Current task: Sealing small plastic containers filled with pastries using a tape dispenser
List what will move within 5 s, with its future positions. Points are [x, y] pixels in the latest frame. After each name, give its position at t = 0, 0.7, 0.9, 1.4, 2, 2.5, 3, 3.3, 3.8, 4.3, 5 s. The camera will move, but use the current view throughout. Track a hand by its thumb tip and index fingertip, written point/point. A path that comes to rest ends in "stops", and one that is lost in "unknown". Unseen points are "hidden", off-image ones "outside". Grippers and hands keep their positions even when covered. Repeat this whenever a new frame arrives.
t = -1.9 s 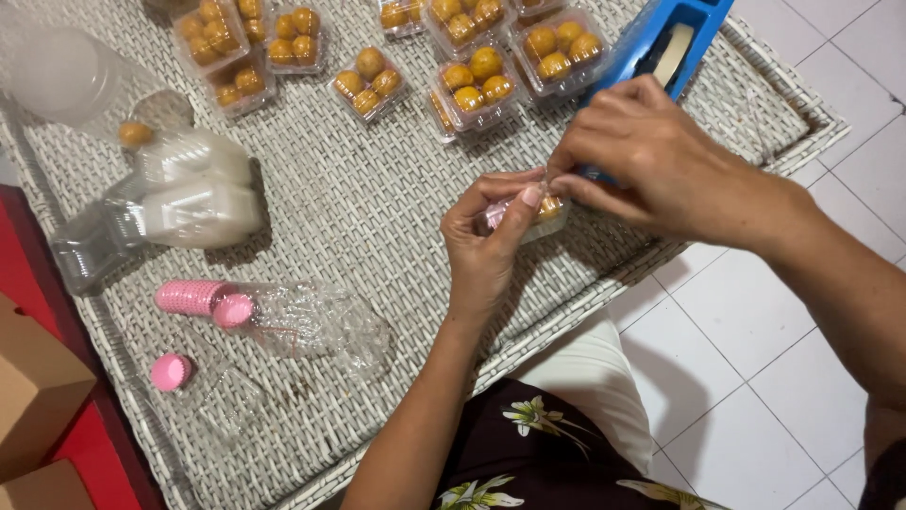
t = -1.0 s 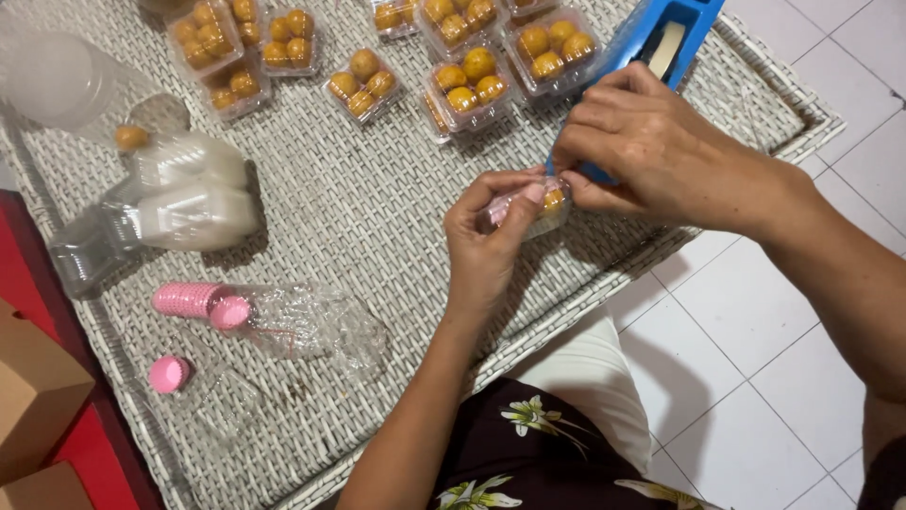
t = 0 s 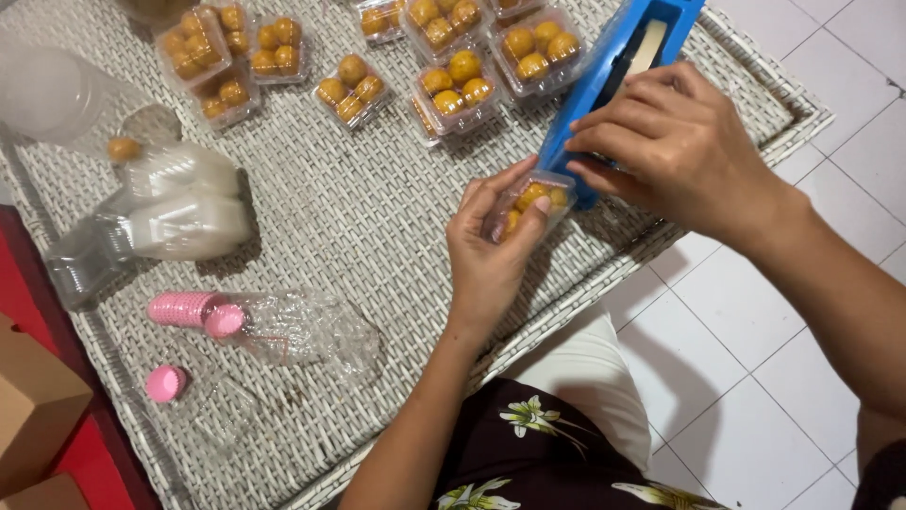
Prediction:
small clear plastic container of four pastries: [534, 207] [538, 201] [539, 203] [541, 211] [521, 212] [487, 221] [483, 219] [483, 218] [483, 216] [483, 218] [489, 211]
left hand: [544, 201]/[531, 159] [549, 196]/[535, 160] [553, 199]/[539, 164] [562, 207]/[548, 169] [537, 207]/[515, 168] [495, 225]/[473, 188] [491, 220]/[471, 185] [492, 219]/[470, 181] [487, 218]/[470, 181] [485, 218]/[470, 185] [479, 210]/[458, 178]
right hand: [566, 166]/[574, 144] [568, 159]/[580, 148] [574, 168]/[584, 150] [577, 162]/[593, 139] [541, 158]/[571, 150] [499, 179]/[522, 173] [496, 182]/[519, 167] [505, 187]/[515, 172] [513, 193]/[517, 181] [529, 185]/[522, 159] [527, 172]/[521, 154]

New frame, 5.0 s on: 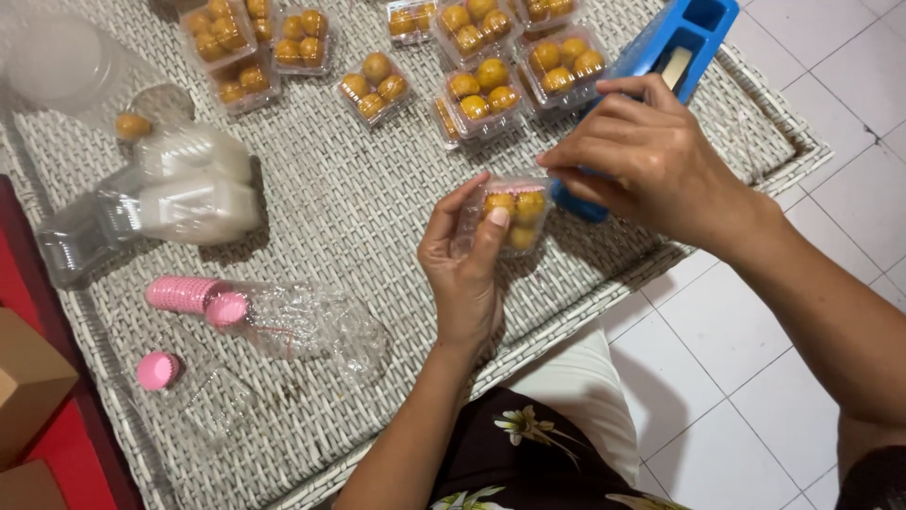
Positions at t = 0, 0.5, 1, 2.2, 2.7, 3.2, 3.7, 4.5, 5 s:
small clear plastic container of four pastries: [510, 215] [510, 212] [511, 212] [518, 222] [516, 221] [515, 223] [518, 227] [525, 221] [529, 217]
left hand: [501, 214]/[480, 181] [499, 210]/[480, 181] [503, 212]/[477, 170] [513, 215]/[492, 183] [504, 212]/[495, 194] [500, 208]/[496, 191] [496, 194]/[494, 198] stops
right hand: [549, 180]/[546, 162] [561, 176]/[547, 155] [558, 180]/[540, 167] [556, 191]/[555, 183] [554, 190]/[543, 172] [560, 194]/[513, 185] [558, 199]/[516, 189] [567, 199]/[564, 175] [573, 181]/[574, 154]

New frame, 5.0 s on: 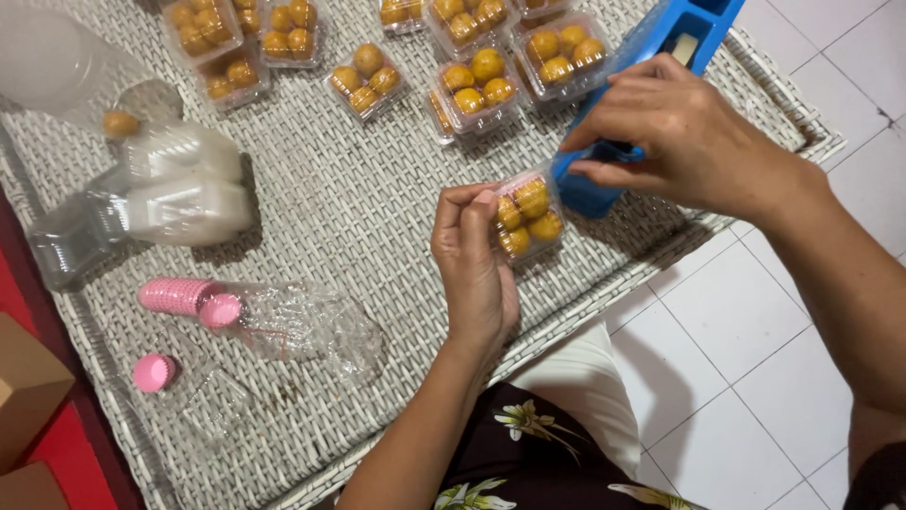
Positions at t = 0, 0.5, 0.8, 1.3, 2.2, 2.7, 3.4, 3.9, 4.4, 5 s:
small clear plastic container of four pastries: [525, 217] [530, 227] [538, 225] [543, 230] [537, 240] [540, 243] [548, 243] [524, 260] [476, 293] [403, 304]
left hand: [486, 196]/[489, 202] [493, 211]/[497, 216] [500, 210]/[502, 213] [504, 219]/[506, 218] [499, 227]/[499, 222] [501, 227]/[501, 222] [515, 227]/[512, 222] [500, 249]/[502, 245] [448, 271]/[455, 271] [377, 290]/[385, 286]
right hand: [570, 179]/[572, 151] [573, 188]/[567, 159] [579, 166]/[589, 152] [585, 152]/[602, 147] [591, 162]/[594, 166] [593, 167]/[589, 168] [597, 173]/[593, 177] [581, 195]/[587, 201] [564, 244]/[557, 248] [424, 276]/[415, 259]

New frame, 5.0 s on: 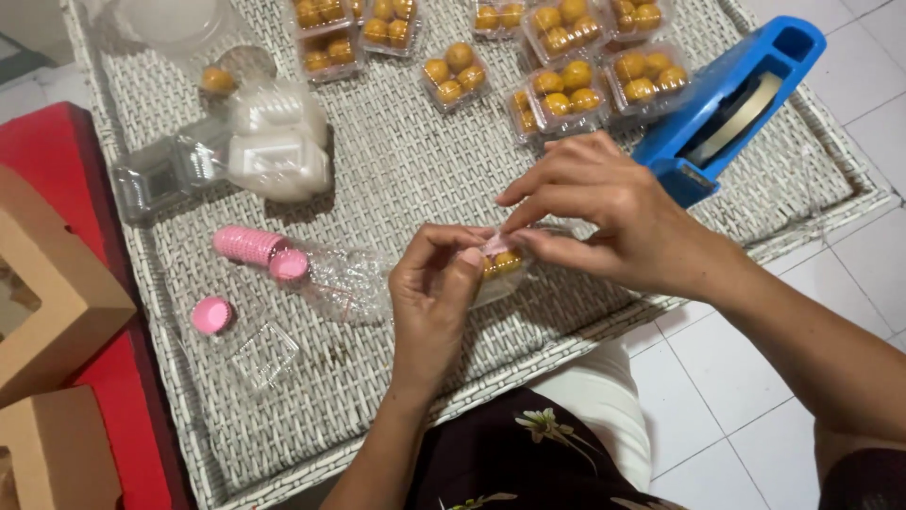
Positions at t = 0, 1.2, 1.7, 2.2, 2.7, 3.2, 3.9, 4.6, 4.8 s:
small clear plastic container of four pastries: [494, 269] [475, 258] [474, 257] [484, 259] [504, 288] [497, 287] [503, 278] stops
left hand: [475, 251]/[480, 250] [432, 241]/[431, 235] [428, 247]/[425, 240] [447, 249]/[445, 232] [520, 278]/[516, 240] [514, 272]/[502, 250] [512, 262]/[492, 235] [513, 267]/[500, 243] [514, 264]/[498, 248]
right hand: [518, 246]/[508, 230] [514, 224]/[511, 201] [509, 232]/[502, 208] [506, 226]/[495, 212] [519, 269]/[501, 251] [525, 251]/[521, 239] [523, 249]/[509, 235] [530, 253]/[512, 248] [526, 253]/[514, 253]

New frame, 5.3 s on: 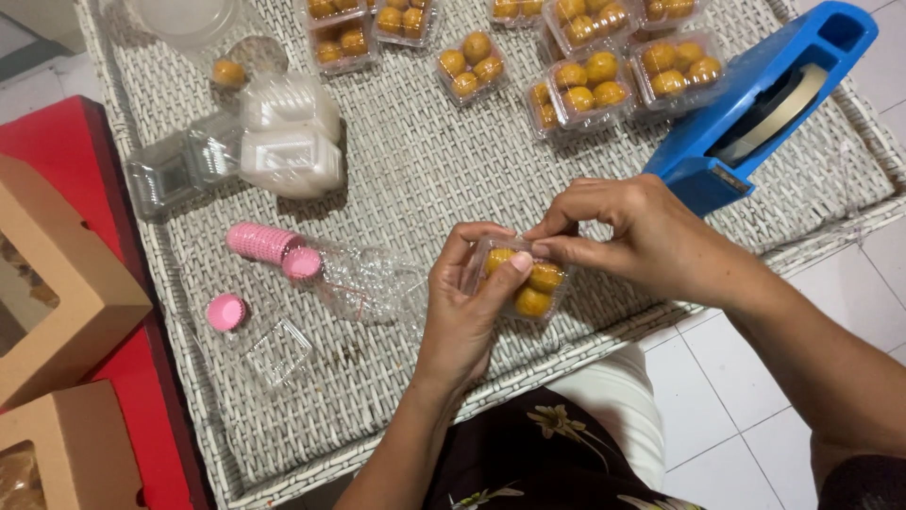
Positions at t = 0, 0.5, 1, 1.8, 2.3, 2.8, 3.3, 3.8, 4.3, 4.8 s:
small clear plastic container of four pastries: [520, 279] [513, 278] [521, 281] [521, 291] [507, 277] [509, 269] [462, 224] [456, 227] [466, 230] [474, 233]
left hand: [524, 260]/[507, 244] [517, 256]/[499, 241] [529, 275]/[509, 247] [554, 291]/[513, 242] [525, 262]/[492, 222] [523, 250]/[501, 227] [417, 212]/[419, 212] [408, 220]/[412, 218] [412, 223]/[418, 223] [442, 229]/[427, 215]
right hand: [538, 258]/[536, 245] [555, 261]/[539, 249] [533, 239]/[522, 241] [517, 250]/[523, 259] [518, 233]/[526, 249] [520, 235]/[524, 238] [493, 281]/[498, 260] [500, 243]/[501, 251] [515, 229]/[507, 250] [532, 225]/[527, 242]

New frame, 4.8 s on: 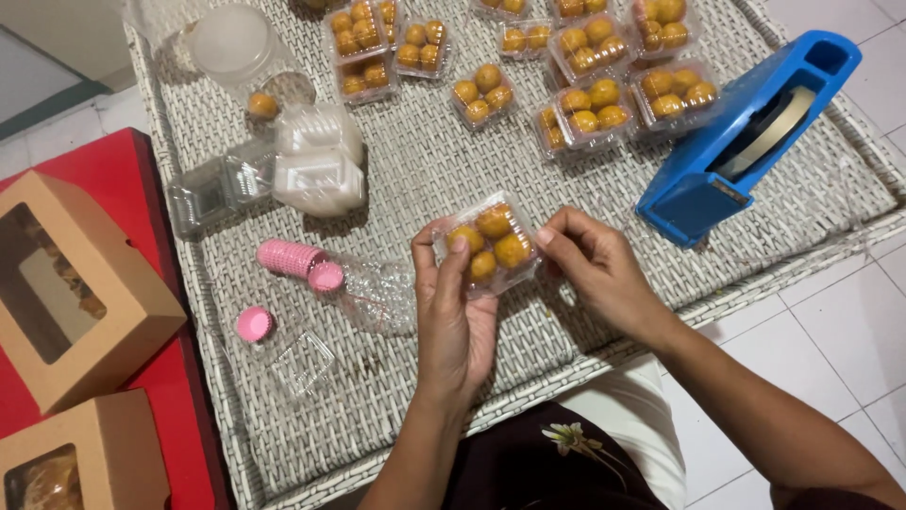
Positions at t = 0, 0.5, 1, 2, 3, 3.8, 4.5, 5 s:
small clear plastic container of four pastries: [487, 245] [506, 259] [512, 266] [498, 256] [469, 253] [490, 272] [473, 261] [466, 245]
left hand: [457, 241]/[444, 228] [477, 246]/[468, 232] [485, 252]/[478, 235] [467, 245]/[460, 232] [432, 250]/[424, 242] [467, 241]/[465, 227] [444, 242]/[436, 237] [429, 239]/[419, 231]
right hand: [542, 237]/[537, 253] [543, 232]/[537, 243] [540, 227]/[543, 242] [535, 216]/[535, 224] [511, 239]/[519, 246] [525, 238]/[523, 242] [516, 253]/[516, 253] [514, 248]/[512, 249]

